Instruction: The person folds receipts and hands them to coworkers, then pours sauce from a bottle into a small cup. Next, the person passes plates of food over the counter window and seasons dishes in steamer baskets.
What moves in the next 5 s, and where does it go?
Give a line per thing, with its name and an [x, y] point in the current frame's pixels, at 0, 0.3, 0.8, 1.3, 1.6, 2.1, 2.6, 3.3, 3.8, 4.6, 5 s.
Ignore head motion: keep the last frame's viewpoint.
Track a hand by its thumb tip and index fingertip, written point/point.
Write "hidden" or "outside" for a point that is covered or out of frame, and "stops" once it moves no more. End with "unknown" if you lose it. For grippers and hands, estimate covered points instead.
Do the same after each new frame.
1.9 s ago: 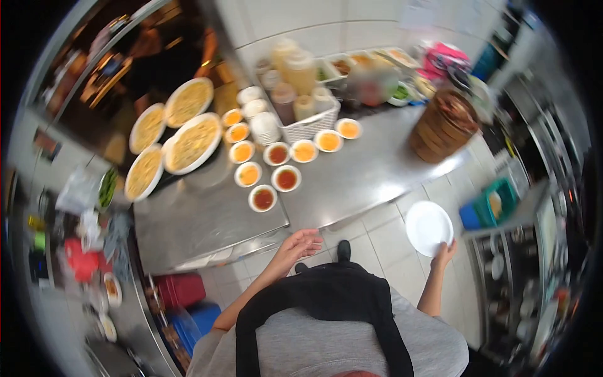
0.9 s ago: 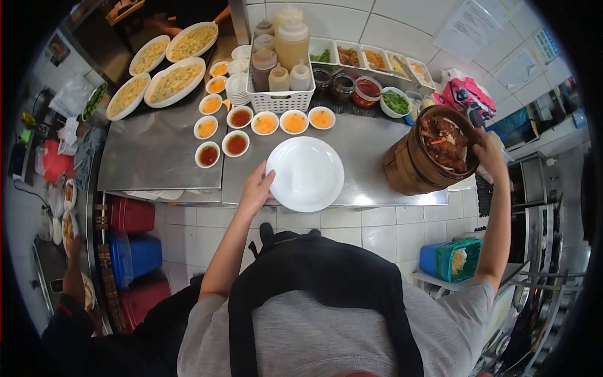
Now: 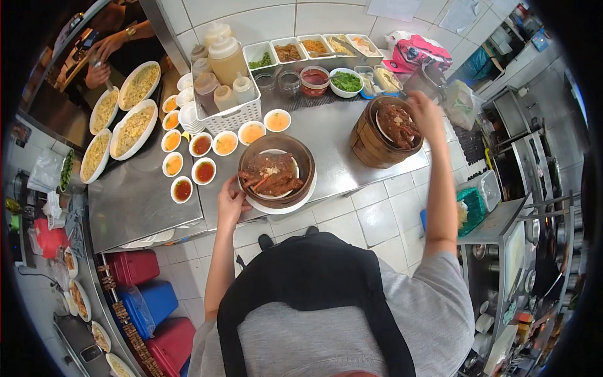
white round plate: [281, 181] [276, 187] [258, 194] stops
bamboo steamer basket of chicken feet: [275, 171] [270, 176] [251, 186] stops
stacked bamboo steamers of chicken feet: [393, 127] [392, 125] [364, 108] [321, 153] stops
metal spoon: hidden hidden hidden hidden hidden [328, 75] [334, 138] [342, 135] [319, 75] [411, 127] [411, 126]
left hand: [241, 187]/[236, 175] [239, 196]/[234, 181] [223, 206]/[219, 190] [221, 203]/[216, 189] [216, 206]/[212, 198] [209, 207]/[207, 198] [199, 199]/[200, 189] [199, 204]/[198, 196] [201, 219]/[198, 212] [186, 195]/[185, 185] [185, 200]/[183, 189]
right hand: [407, 100]/[405, 93] [411, 105]/[401, 97] [386, 80]/[368, 69] [328, 122]/[320, 116] [328, 70]/[328, 79] [348, 66]/[342, 68] [362, 124]/[355, 127] [374, 123]/[365, 125] [325, 64]/[322, 66] [431, 125]/[424, 124] [430, 127]/[424, 126]

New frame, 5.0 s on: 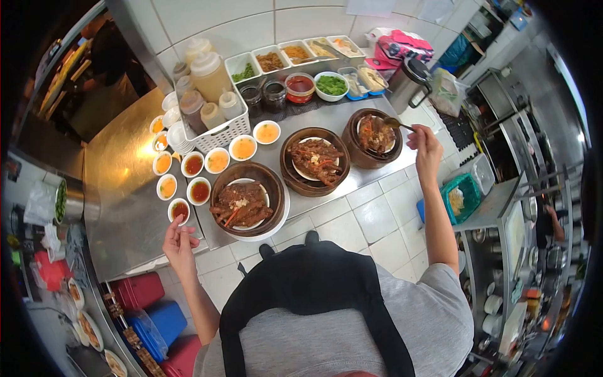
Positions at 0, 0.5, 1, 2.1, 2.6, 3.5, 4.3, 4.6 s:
metal spoon: [401, 125] [318, 79] [319, 86] [255, 180] [307, 78] [290, 79] [332, 136] [301, 93]
left hand: [184, 224]/[181, 213] [180, 256]/[175, 247] [178, 259]/[175, 249] [181, 223]/[178, 211] [178, 240]/[173, 230] unknown
right hand: [420, 125]/[414, 124] [340, 69]/[334, 71] [340, 73]/[333, 77] [292, 150]/[281, 156] [312, 68]/[315, 61] [291, 68]/[286, 72] [346, 135]/[340, 132] [327, 82]/[320, 84]

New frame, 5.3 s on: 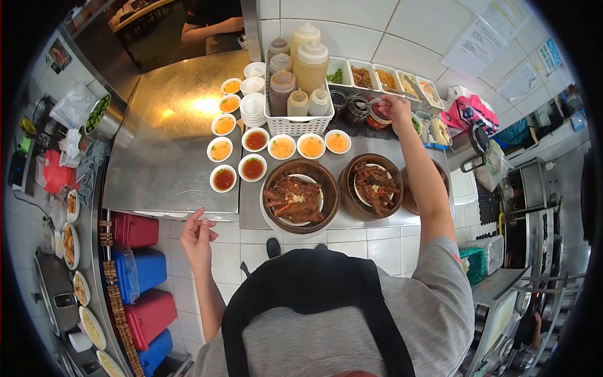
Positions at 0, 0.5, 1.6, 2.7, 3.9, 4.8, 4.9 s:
metal spoon: [379, 102] [403, 110] [362, 103] [319, 193] hidden hidden hidden
beige seasoning shaker bottle: [298, 103] [298, 103] [298, 103] [298, 103] [274, 86] [244, 203] [256, 201]
whitish seasoning shaker bottle: [318, 102] [318, 102] [318, 102] [318, 102] [346, 89] [359, 196] [352, 196]
left hand: [205, 217]/[204, 207] [216, 209]/[216, 199] [201, 230]/[199, 220] [215, 218]/[215, 206] [286, 91]/[265, 76] [254, 219]/[253, 191] [265, 218]/[263, 190]
right hand: [387, 93]/[381, 94] [429, 115]/[423, 112] [366, 92]/[363, 95] [345, 200]/[339, 194] [344, 88]/[361, 75] [342, 213]/[344, 189] [339, 216]/[343, 190]

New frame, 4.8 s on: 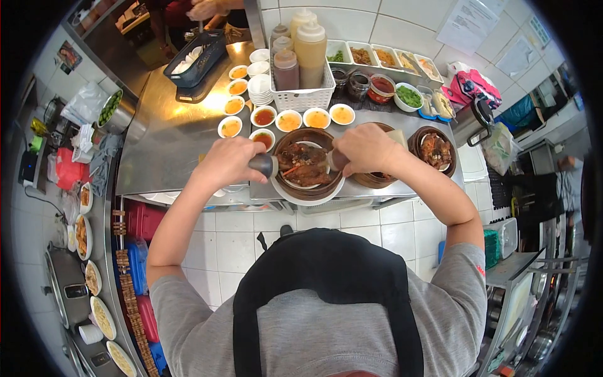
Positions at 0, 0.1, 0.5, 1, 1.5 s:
beige seasoning shaker bottle: [253, 163] [264, 161] [341, 139] [378, 136] [415, 125]
whitish seasoning shaker bottle: [363, 153] [356, 153] [425, 147] [428, 157] [470, 165]
left hand: [262, 176]/[260, 150] [272, 174]/[269, 149] [347, 154]/[345, 129] [382, 150]/[380, 128] [428, 145]/[429, 125]
right hand: [347, 169]/[348, 145] [344, 171]/[346, 147] [409, 162]/[419, 144] [419, 165]/[428, 150] [461, 174]/[466, 166]

